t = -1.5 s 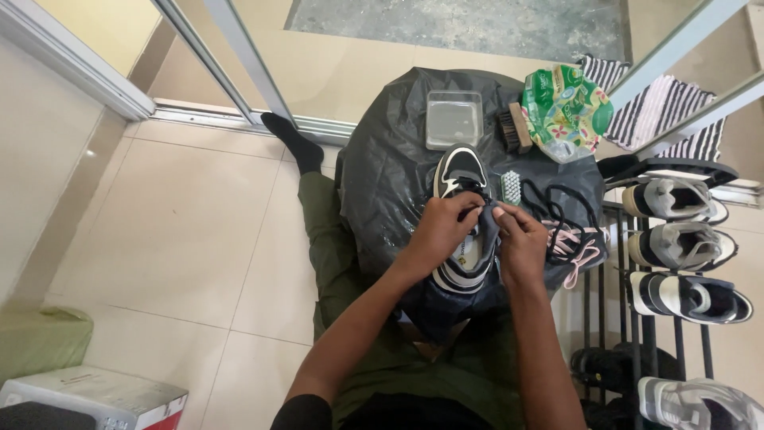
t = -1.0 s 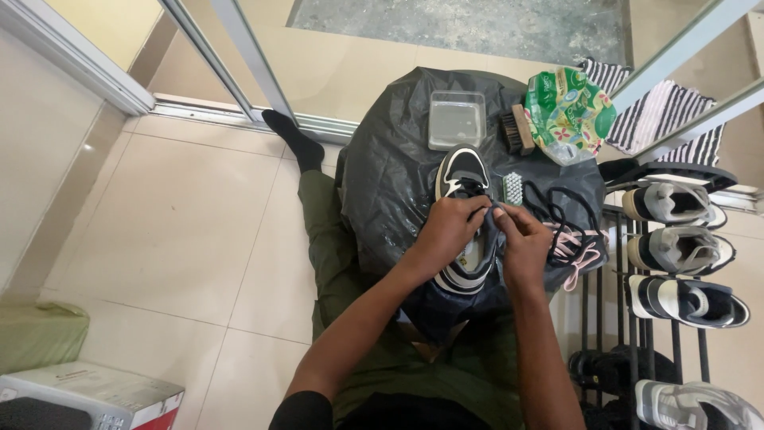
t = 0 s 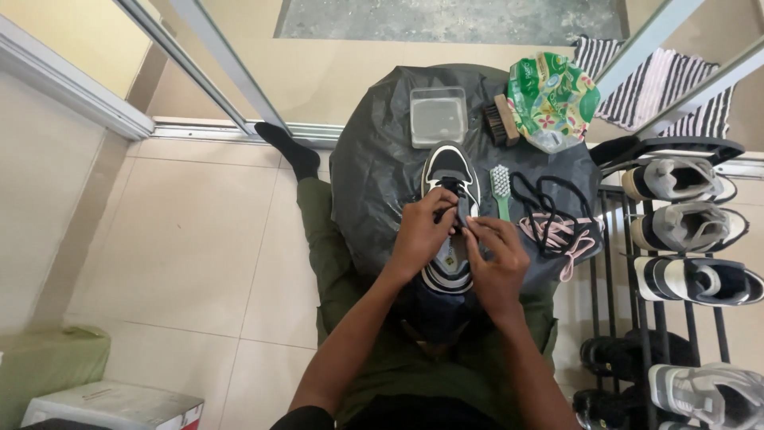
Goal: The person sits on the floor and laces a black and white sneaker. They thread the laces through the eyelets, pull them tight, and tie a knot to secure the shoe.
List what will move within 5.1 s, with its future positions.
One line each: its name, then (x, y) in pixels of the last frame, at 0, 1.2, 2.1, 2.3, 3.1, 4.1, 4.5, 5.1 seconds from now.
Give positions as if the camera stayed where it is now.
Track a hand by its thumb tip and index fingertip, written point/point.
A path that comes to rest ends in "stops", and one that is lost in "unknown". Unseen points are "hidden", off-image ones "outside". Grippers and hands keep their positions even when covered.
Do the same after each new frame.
black and white sneaker: (449, 220) (448, 220) (452, 222) (453, 221) (453, 222) (453, 215) (452, 214) (453, 203)
left hand: (455, 211)/(458, 203) (454, 211)/(459, 199) (459, 212)/(460, 200) (466, 211)/(467, 208) (462, 213)/(472, 203) (459, 209)/(463, 199) (461, 207)/(467, 195) (463, 217)/(472, 193)
right hand: (466, 227)/(467, 219) (466, 224)/(466, 209) (472, 220)/(477, 208) (481, 218)/(483, 209) (481, 220)/(483, 214) (489, 230)/(487, 227) (490, 236)/(487, 233) (479, 219)/(481, 212)

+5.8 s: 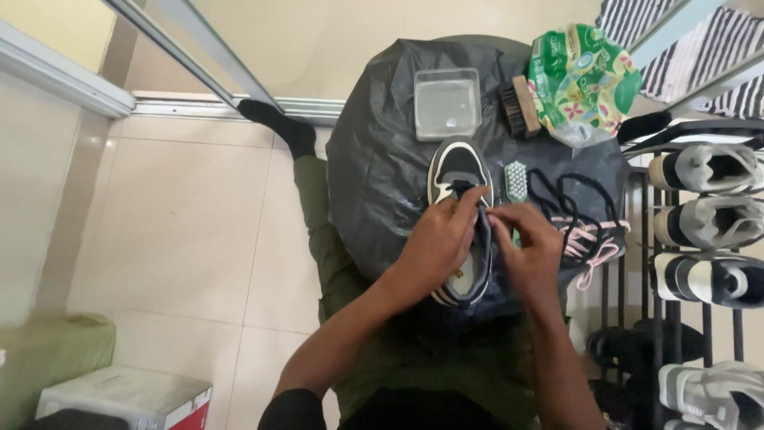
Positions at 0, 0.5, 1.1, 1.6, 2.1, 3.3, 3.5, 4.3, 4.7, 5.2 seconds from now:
black shoelace: (466, 191) (471, 199) (468, 203) (478, 191) (478, 204) (464, 199) (463, 198) (463, 195) (461, 200) (458, 209)
left hand: (472, 218)/(486, 184) (448, 233)/(444, 183) (449, 230)/(444, 193) (435, 230)/(432, 192) (449, 229)/(444, 212) (442, 218)/(443, 205) (442, 217)/(443, 205) (443, 212)/(446, 205) (431, 205)/(432, 208) (357, 223)/(361, 227)
right hand: (490, 217)/(489, 214) (512, 214)/(513, 212) (489, 217)/(485, 208) (642, 264)/(636, 255) (615, 223)/(620, 212) (462, 216)/(463, 214) (461, 216)/(461, 216) (452, 218)/(452, 215) (483, 228)/(490, 199) (504, 229)/(516, 202)

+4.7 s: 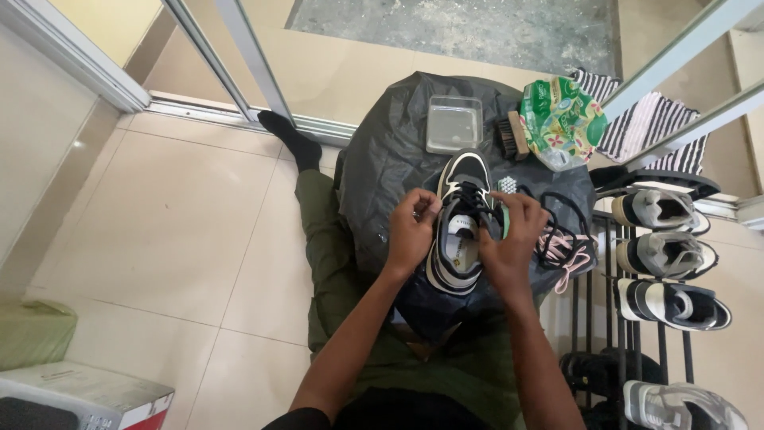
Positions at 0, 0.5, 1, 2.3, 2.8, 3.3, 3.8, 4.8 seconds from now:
black shoelace: (463, 201) (468, 200) (467, 205) (473, 203) (475, 203) (490, 193) (510, 195) (484, 195)
left hand: (437, 204)/(438, 206) (374, 210)/(378, 213) (388, 280)/(391, 281) (435, 250)/(438, 250) (430, 232)/(426, 225) (389, 158)/(387, 141) (471, 157)/(473, 139) (485, 222)/(487, 214)
right hand: (481, 225)/(490, 195) (498, 228)/(510, 202) (493, 228)/(499, 201) (497, 226)/(497, 207) (500, 222)/(495, 206) (498, 223)/(492, 207) (490, 221)/(493, 213) (497, 222)/(495, 216)

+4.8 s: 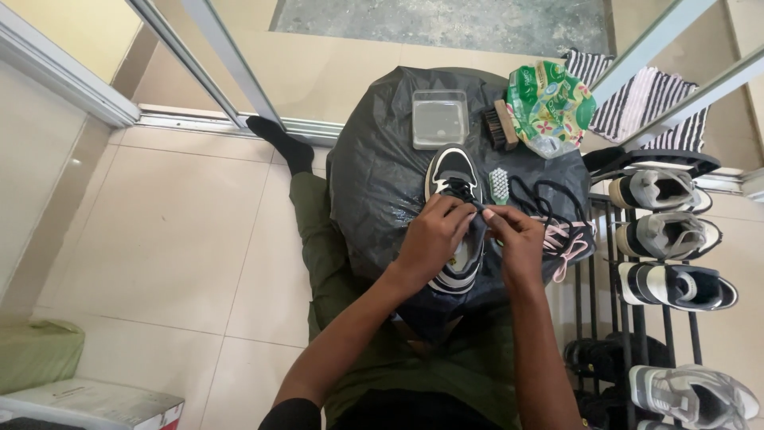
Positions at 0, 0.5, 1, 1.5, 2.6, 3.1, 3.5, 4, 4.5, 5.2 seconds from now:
black and white sneaker: (455, 221) (454, 221) (457, 221) (451, 223) (448, 216) (467, 228) (491, 222) (492, 218) (494, 217) (497, 208)
black shoelace: (460, 192) (459, 193) (462, 200) (452, 202) (449, 200) (537, 205) stops
left hand: (472, 216)/(474, 207) (473, 215)/(474, 208) (449, 225)/(448, 187) (443, 222)/(440, 198) (443, 223)/(422, 201) (404, 200)/(379, 183) (428, 245)/(415, 182) (469, 279)/(437, 227) (492, 274)/(454, 238) (463, 232)/(437, 197)
right hand: (487, 215)/(485, 209) (483, 216)/(481, 210) (499, 212)/(500, 209) (542, 217)/(534, 198) (465, 227)/(477, 202) (505, 220)/(485, 202) (522, 195)/(494, 185) (516, 175)/(485, 178) (505, 171)/(476, 184) (533, 175)/(516, 170)

